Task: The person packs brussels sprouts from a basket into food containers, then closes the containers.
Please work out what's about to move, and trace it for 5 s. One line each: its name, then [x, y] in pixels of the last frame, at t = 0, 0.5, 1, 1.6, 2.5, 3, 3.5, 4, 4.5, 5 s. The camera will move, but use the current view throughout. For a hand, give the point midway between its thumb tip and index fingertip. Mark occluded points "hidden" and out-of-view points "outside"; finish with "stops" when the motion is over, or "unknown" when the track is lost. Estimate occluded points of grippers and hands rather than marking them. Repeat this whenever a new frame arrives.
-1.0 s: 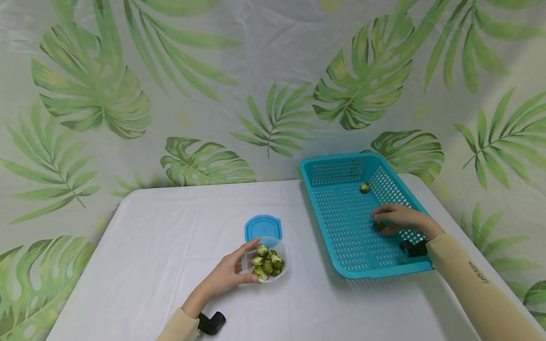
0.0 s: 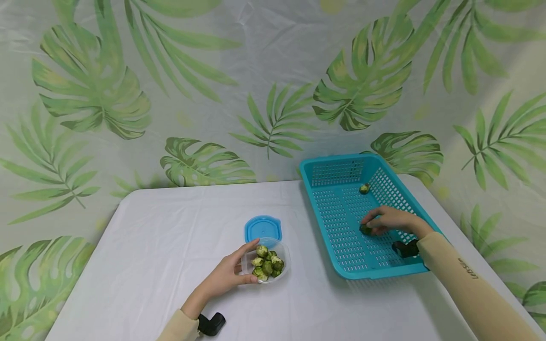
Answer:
dark green brussels sprout: [365, 229] [364, 228] [359, 214] [342, 216] [309, 230] [292, 236] [280, 248] [270, 254] stops
right hand: [367, 224] [365, 224] [358, 212] [344, 213] [310, 227] [294, 233] [282, 245] [276, 249] [279, 250] [285, 233]

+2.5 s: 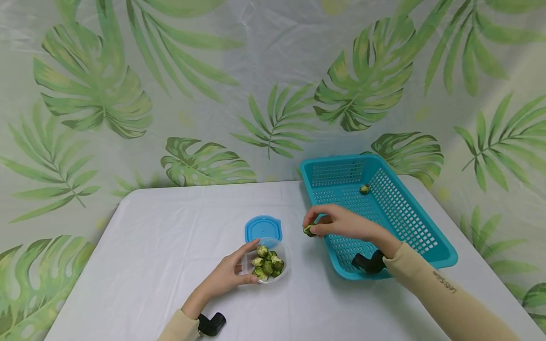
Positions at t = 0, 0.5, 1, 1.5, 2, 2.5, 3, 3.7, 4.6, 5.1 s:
dark green brussels sprout: [310, 230] [292, 236] [280, 248] [270, 254] stops
right hand: [310, 227] [294, 233] [282, 245] [277, 249] [279, 250] [285, 233] [300, 218] [323, 199] [350, 183] [359, 180]

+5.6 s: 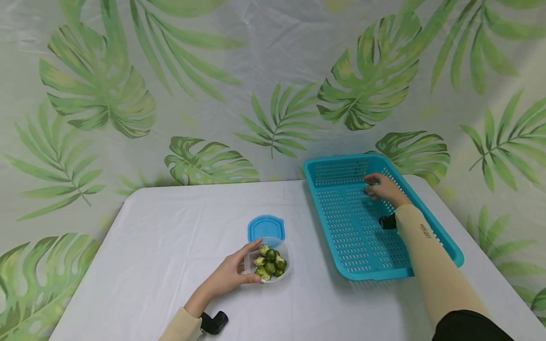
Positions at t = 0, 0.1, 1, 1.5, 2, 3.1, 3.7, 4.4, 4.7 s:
pale green brussels sprout: [368, 189] [368, 189] [365, 193] [358, 195] [354, 192] [345, 195] [335, 200] [313, 218] [304, 224]
right hand: [366, 183] [367, 184] [368, 187] [359, 190] [355, 189] [346, 193] [336, 198] [320, 212] [311, 217]

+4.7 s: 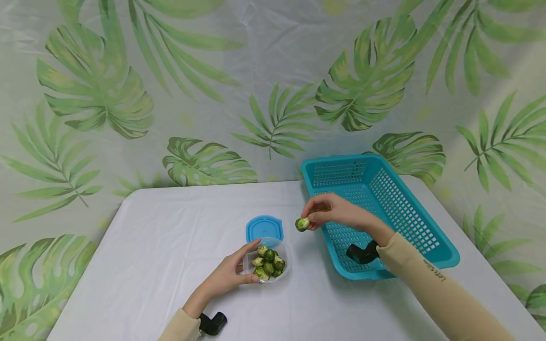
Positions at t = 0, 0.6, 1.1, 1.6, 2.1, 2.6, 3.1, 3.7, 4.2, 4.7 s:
pale green brussels sprout: [302, 224] [284, 241] [273, 259] [267, 271] stops
right hand: [309, 217] [290, 234] [281, 254] [275, 264] [276, 254] [280, 236] [280, 227] [284, 221] stops

